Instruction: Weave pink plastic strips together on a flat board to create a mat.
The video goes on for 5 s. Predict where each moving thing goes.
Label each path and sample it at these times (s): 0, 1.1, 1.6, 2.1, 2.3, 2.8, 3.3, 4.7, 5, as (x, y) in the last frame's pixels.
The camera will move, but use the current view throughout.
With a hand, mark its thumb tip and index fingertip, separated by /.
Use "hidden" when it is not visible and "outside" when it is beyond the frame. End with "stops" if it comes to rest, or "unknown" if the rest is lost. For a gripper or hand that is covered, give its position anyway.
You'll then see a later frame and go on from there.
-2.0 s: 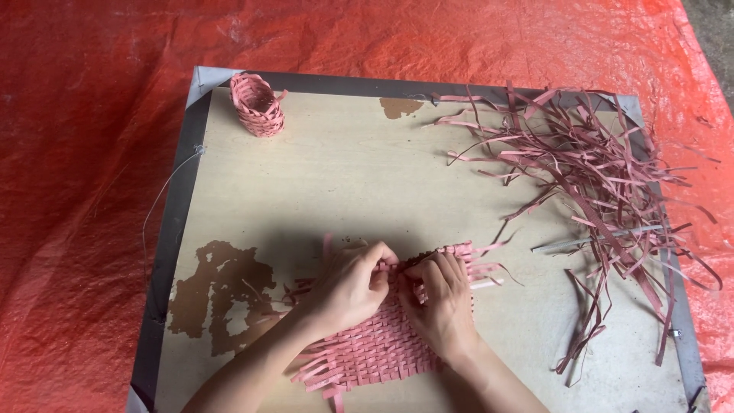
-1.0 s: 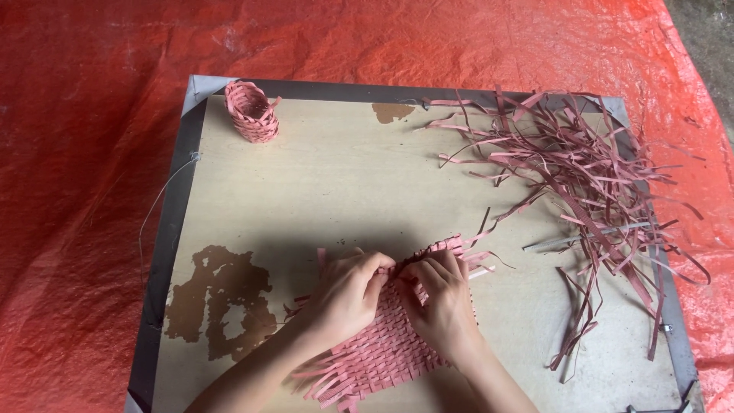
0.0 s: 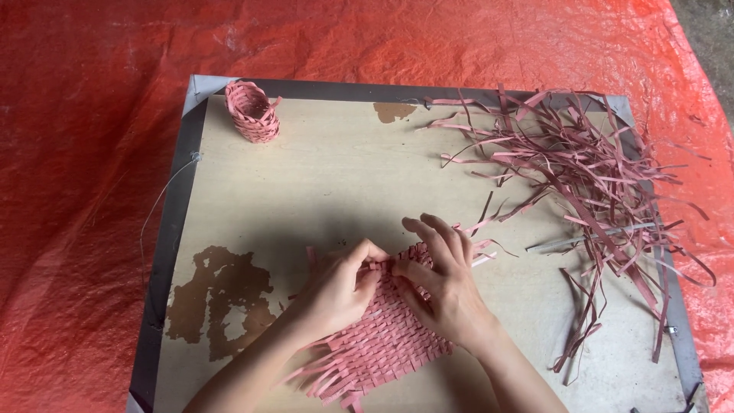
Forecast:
pink woven mat: (383, 320) (384, 319) (390, 323) (393, 332) (395, 329) (395, 326) (391, 325) (381, 333) (387, 328)
left hand: (376, 275)/(382, 271) (373, 267)/(381, 258) (385, 276)/(392, 265) (387, 287)/(395, 276) (383, 286)/(391, 276) (380, 281)/(385, 272) (383, 288)/(386, 278) (360, 292)/(372, 282) (361, 290)/(378, 283)
right hand: (395, 274)/(396, 268) (383, 264)/(390, 267) (393, 284)/(395, 265) (397, 285)/(394, 272) (405, 283)/(392, 270) (408, 273)/(392, 261) (398, 271)/(387, 265) (378, 291)/(379, 291) (384, 286)/(385, 286)

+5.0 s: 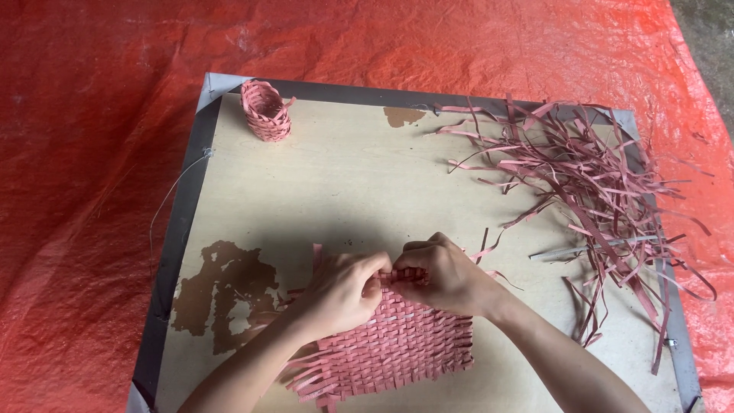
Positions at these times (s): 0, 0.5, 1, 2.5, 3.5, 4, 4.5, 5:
left hand: (369, 287)/(386, 281) (365, 282)/(388, 275) (373, 282)/(387, 273) (382, 278)/(385, 266) (381, 273)/(384, 264) (382, 276)/(385, 270) (373, 266)/(373, 273) (378, 266)/(383, 269)
right hand: (392, 284)/(394, 284) (394, 279)/(396, 279) (395, 282)/(404, 282) (440, 273)/(431, 269) (429, 273)/(423, 265) (398, 277)/(395, 276) (398, 268)/(402, 275) (391, 270)/(391, 268)

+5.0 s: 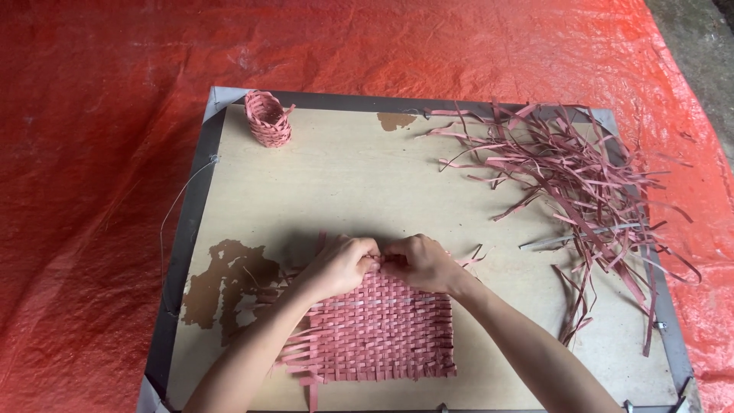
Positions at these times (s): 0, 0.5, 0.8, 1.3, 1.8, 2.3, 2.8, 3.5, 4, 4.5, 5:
pink woven mat: (383, 318) (377, 316) (374, 312) (370, 312) (377, 320) (376, 323) (378, 324) (372, 320) (374, 318) (376, 297) (370, 310)
left hand: (371, 264)/(376, 268) (368, 257)/(369, 254) (358, 249)/(357, 262) (356, 257)/(359, 245) (411, 347)/(423, 302) (393, 326)/(408, 286) (324, 273)/(314, 232) (304, 255)/(306, 260) (248, 257)/(246, 242) (308, 258)/(303, 242) (374, 276)/(348, 237)
right hand: (384, 269)/(385, 267) (381, 267)/(379, 265) (377, 258)/(373, 249) (376, 255)/(373, 247) (451, 278)/(446, 271) (451, 279)/(450, 271) (434, 305)/(443, 272) (426, 325)/(438, 264) (371, 293)/(367, 244) (408, 278)/(433, 281) (379, 264)/(381, 237)

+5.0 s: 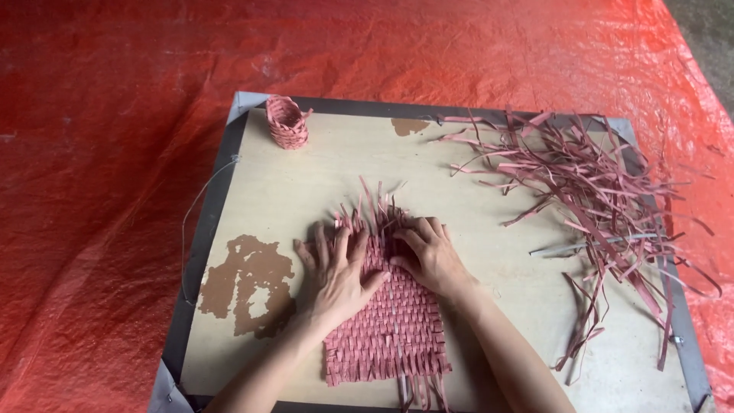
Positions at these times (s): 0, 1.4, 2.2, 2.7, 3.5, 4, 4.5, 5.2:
pink woven mat: (382, 304) (376, 304) (374, 285) (370, 287) (367, 295) (370, 290) (368, 276) (360, 269)
left hand: (387, 271)/(363, 232) (384, 271)/(369, 236) (397, 310)/(394, 262) (383, 315)/(384, 284) (377, 377)/(386, 347) (378, 354)/(396, 344) (388, 339)/(388, 343) (417, 355)/(419, 315)
right hand: (392, 260)/(395, 234) (429, 346)/(423, 292) (420, 327)/(422, 283) (417, 327)/(423, 292) (420, 357)/(424, 345) (413, 362)/(412, 349) (432, 332)/(422, 322) (423, 306)/(417, 300)

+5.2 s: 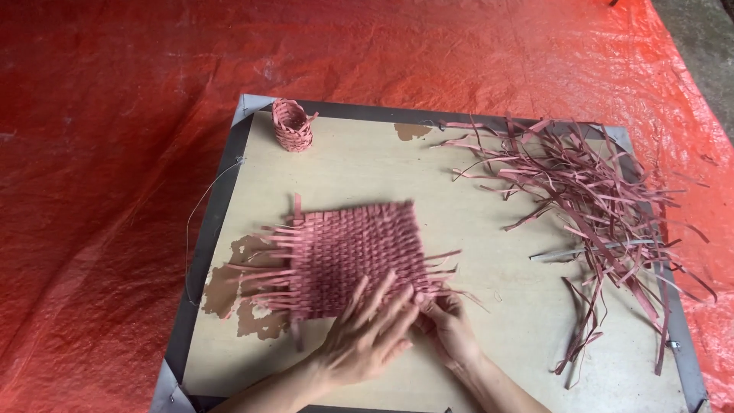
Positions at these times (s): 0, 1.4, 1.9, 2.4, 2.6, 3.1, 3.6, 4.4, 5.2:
pink woven mat: (358, 262) (341, 258) stops
left hand: (413, 341)/(414, 301) (397, 327)/(413, 300) (393, 327)/(413, 297) (390, 327)/(400, 303) (391, 326)/(402, 304) (381, 327)/(404, 301) (388, 316)/(394, 284) (388, 313)/(385, 292) (388, 312)/(385, 300)
right hand: (418, 296)/(412, 291) (426, 313)/(407, 309) (421, 299)/(419, 309) (421, 285)/(417, 300) (425, 283)/(414, 295) (422, 280)/(416, 292) (405, 296)/(406, 306) (400, 300)/(406, 308) (396, 302)/(407, 304)

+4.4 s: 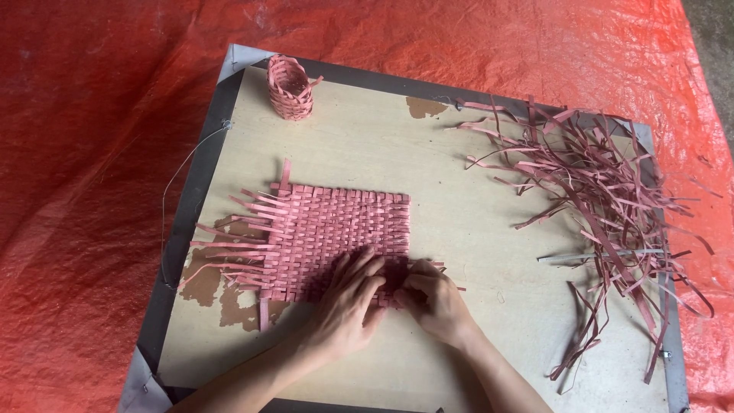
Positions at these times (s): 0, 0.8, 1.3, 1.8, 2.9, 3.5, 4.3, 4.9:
left hand: (385, 305)/(383, 283) (384, 303)/(383, 290) (387, 304)/(382, 300) (386, 304)/(390, 278) (370, 293)/(379, 294) (372, 296)/(380, 272) (374, 297)/(379, 272) (363, 292)/(364, 281)
right hand: (399, 292)/(405, 301) (393, 292)/(404, 294) (394, 293)/(405, 295) (395, 295)/(405, 300) (392, 306)/(393, 303) (408, 303)/(404, 293) (406, 304)/(396, 301) (395, 287)/(404, 286)

